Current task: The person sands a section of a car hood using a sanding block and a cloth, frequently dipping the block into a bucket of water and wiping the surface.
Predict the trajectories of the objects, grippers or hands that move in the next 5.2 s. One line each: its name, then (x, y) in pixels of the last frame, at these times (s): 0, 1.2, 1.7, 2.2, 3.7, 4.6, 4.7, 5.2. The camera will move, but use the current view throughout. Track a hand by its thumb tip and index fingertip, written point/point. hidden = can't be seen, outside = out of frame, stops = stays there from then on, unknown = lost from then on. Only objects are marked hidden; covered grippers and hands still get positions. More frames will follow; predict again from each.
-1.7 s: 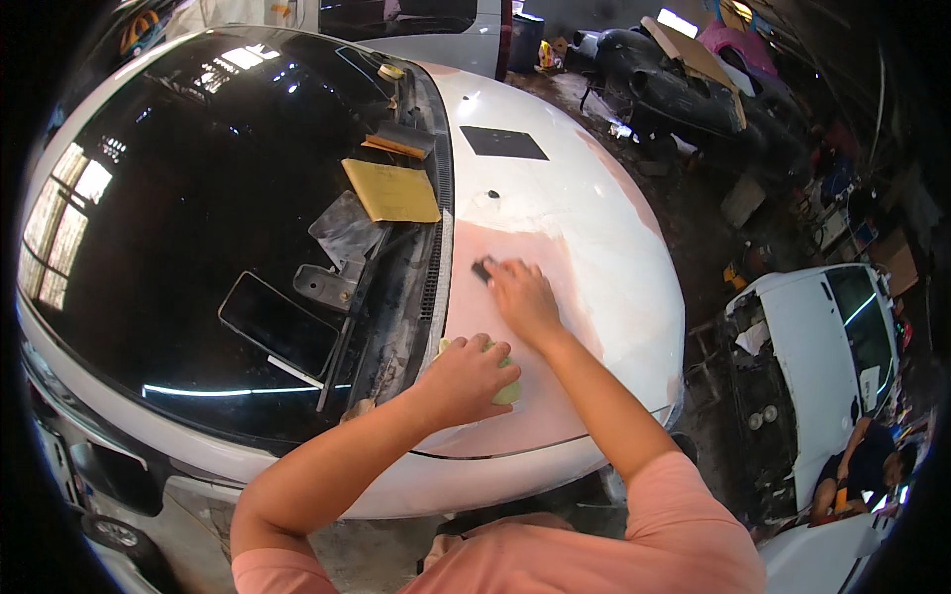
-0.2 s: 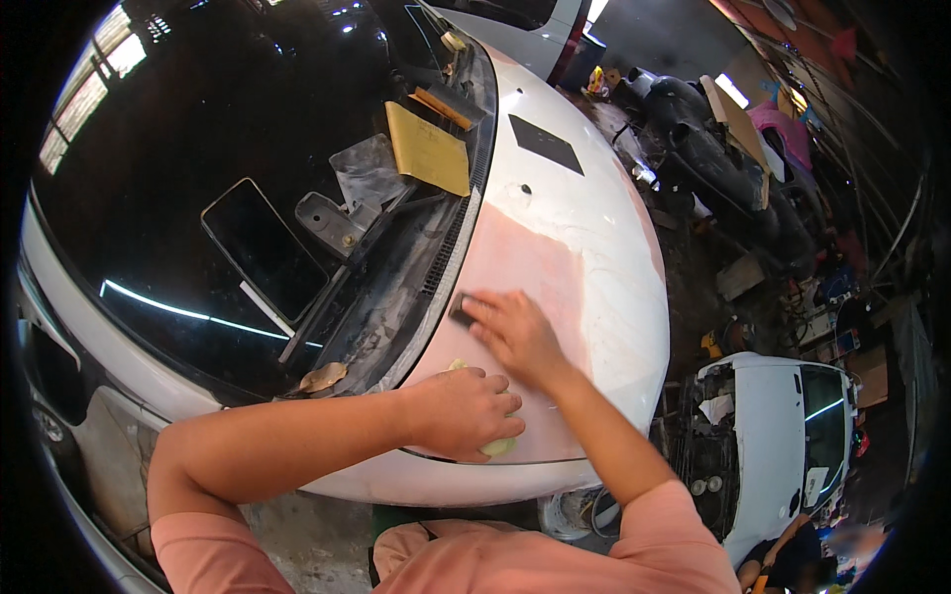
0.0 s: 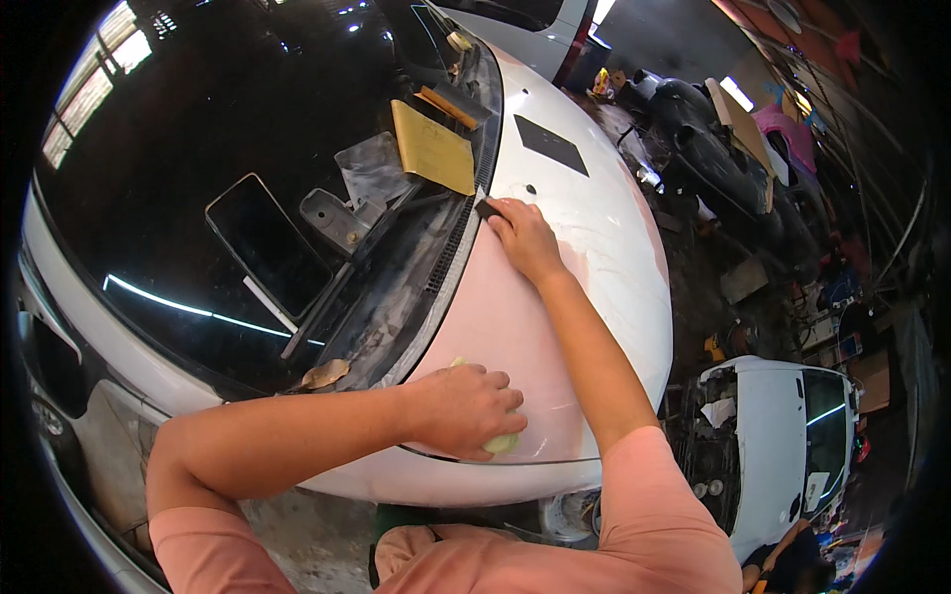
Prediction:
black sanding block: (492, 212) (495, 210) (482, 213) (476, 250) (500, 214) (515, 235) (557, 257) (551, 244)
light green cloth: (493, 434) (501, 398) (495, 396) (484, 395) (486, 398) (479, 398) (484, 399) (491, 400)
left hand: (487, 449)/(499, 425) (488, 411)/(498, 385) (486, 413)/(495, 385) stops
right hand: (495, 220)/(491, 206) (495, 226)/(490, 210) (491, 232)/(486, 217) (485, 251)/(485, 234) (507, 232)/(502, 214) (518, 243)/(511, 224) (545, 260)/(539, 241) (543, 251)/(540, 233)

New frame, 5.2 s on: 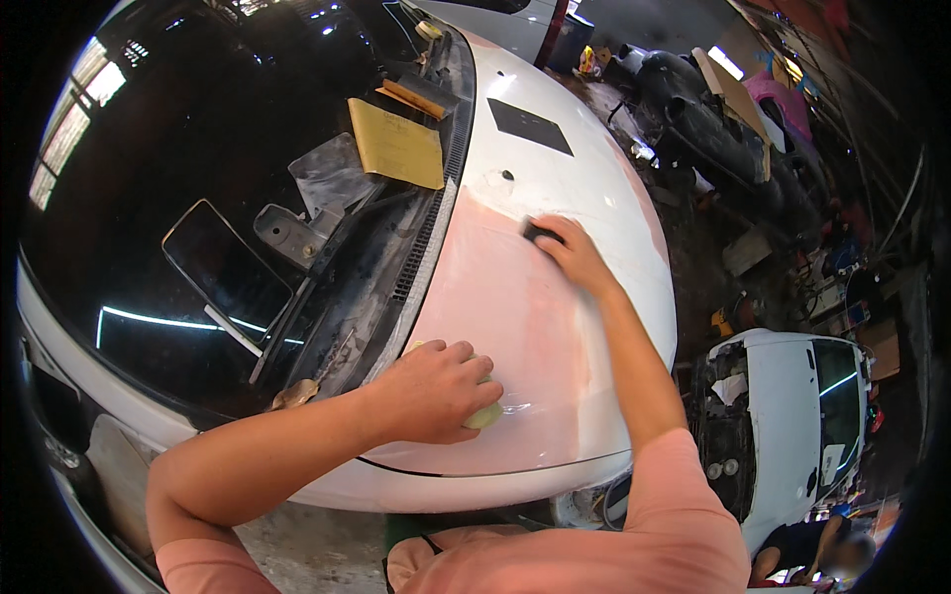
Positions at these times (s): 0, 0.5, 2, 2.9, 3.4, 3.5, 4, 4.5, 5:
black sanding block: (541, 233) (492, 213) (467, 234) (492, 339) (492, 339) (492, 339) (492, 339) (453, 320) (465, 302)
light green cloth: (478, 410) (477, 411) (473, 405) (493, 313) (635, 494) (625, 505) (623, 500) (621, 495) (709, 383)
left hand: (468, 425)/(474, 396) (465, 424)/(470, 396) (466, 422)/(473, 394) (528, 294)/(511, 274) (576, 519)/(581, 504) (550, 528)/(553, 516) (527, 510)/(528, 497) (479, 294)/(415, 251) (471, 315)/(479, 274)
right hand: (533, 242)/(528, 223) (496, 228)/(491, 206) (471, 251)/(479, 233) (571, 353)/(569, 303) (640, 485)/(643, 477) (624, 490)/(630, 487) (576, 493)/(575, 493) (632, 483)/(628, 479) (723, 377)/(718, 355)

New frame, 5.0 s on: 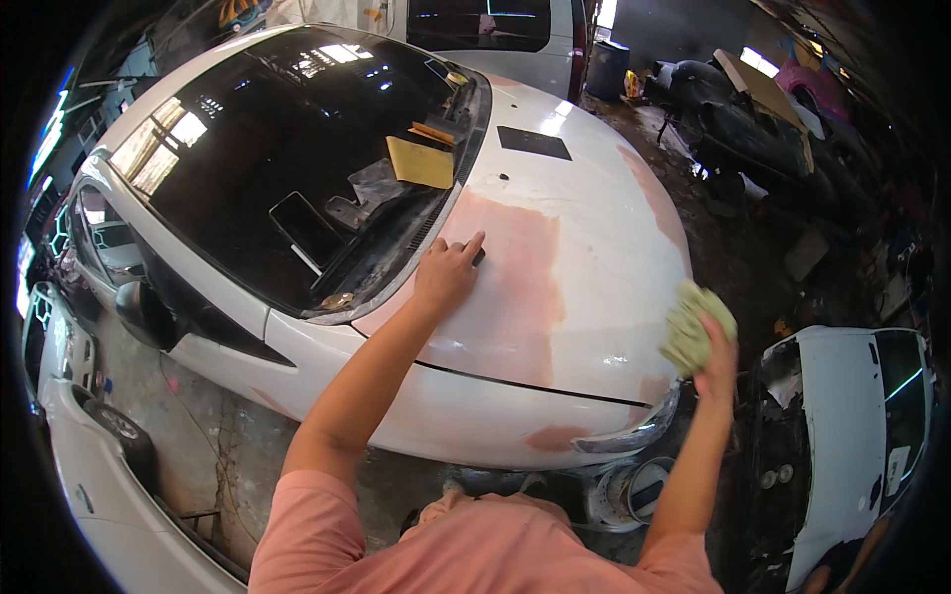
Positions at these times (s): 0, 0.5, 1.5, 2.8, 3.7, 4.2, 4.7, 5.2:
black sanding block: (471, 258) (472, 244) (473, 219) (506, 209) (503, 208) (511, 209) (506, 213) (504, 230)
light green cloth: (694, 328) (462, 237) (598, 250) (605, 246) (605, 246) (610, 244) (609, 246) (617, 249)
left hand: (475, 267)/(480, 238) (459, 267)/(455, 252) (472, 229)/(469, 215) (504, 221)/(503, 212) (505, 217)/(503, 209) (510, 220)/(510, 209) (503, 222)/(503, 212) (501, 232)/(502, 221)
right hand: (704, 318)/(703, 302) (469, 213)/(482, 196) (592, 250)/(608, 239) (602, 243)/(618, 235) (605, 241)/(623, 235) (599, 245)/(622, 237) stops

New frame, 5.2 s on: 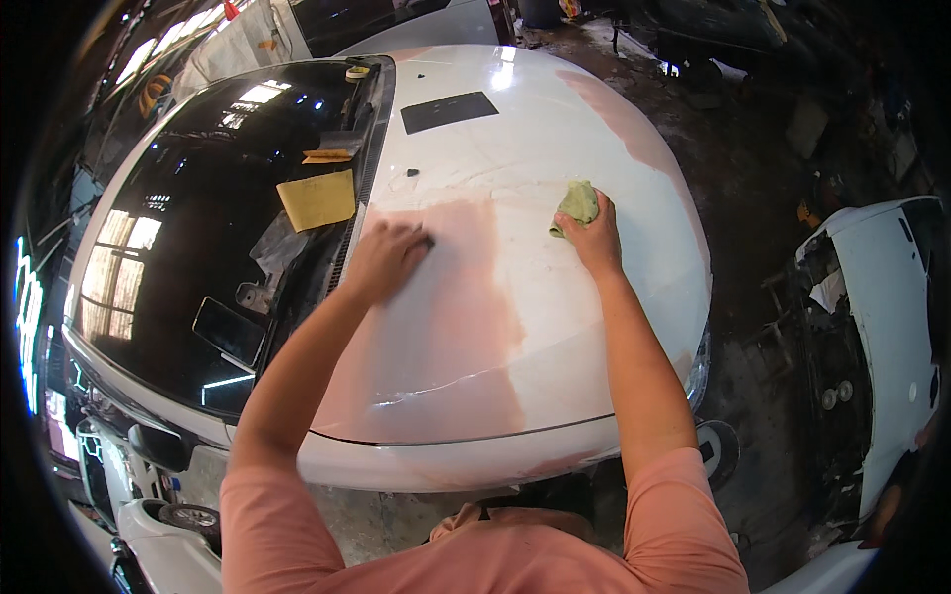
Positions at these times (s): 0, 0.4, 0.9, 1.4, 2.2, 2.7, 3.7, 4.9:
black sanding block: (423, 242) (430, 227) (440, 248) (426, 261) (413, 248) (408, 276) (405, 270) (452, 304)
light green cloth: (576, 206) (572, 207) (579, 206) (576, 206) (574, 205) (570, 206) (569, 206) (558, 229)
left hand: (419, 247)/(419, 231) (425, 237)/(426, 221) (433, 251)/(434, 237) (428, 264)/(429, 248) (411, 255)/(408, 238) (407, 277)/(405, 261) (406, 275)/(401, 257) (464, 274)/(444, 252)
right hand: (555, 215)/(587, 189) (552, 215)/(584, 189) (557, 215)/(591, 190) (559, 215)/(592, 189) (556, 216)/(587, 189) (553, 217)/(585, 189) (550, 218)/(583, 188) (549, 241)/(572, 208)

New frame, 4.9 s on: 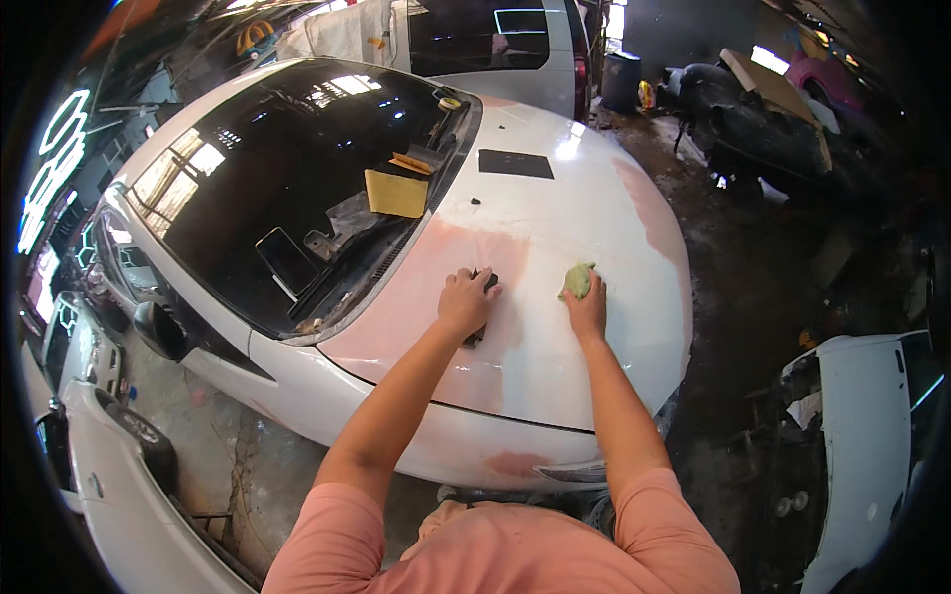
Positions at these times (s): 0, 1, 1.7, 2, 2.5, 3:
black sanding block: (480, 307) (494, 287) (503, 243) (500, 244) (496, 238) (470, 271)
light green cloth: (578, 281) (453, 279) (466, 258) (446, 288) (450, 294) (442, 291)
left hand: (498, 287)/(488, 267) (456, 310)/(466, 277) (471, 266)/(470, 256) (454, 305)/(453, 285) (457, 306)/(455, 290) (450, 302)/(447, 289)
right hand: (568, 287)/(593, 268) (478, 299)/(508, 285) (495, 254)/(500, 242) (502, 255)/(502, 241) (499, 251)/(500, 238) (474, 272)/(471, 259)

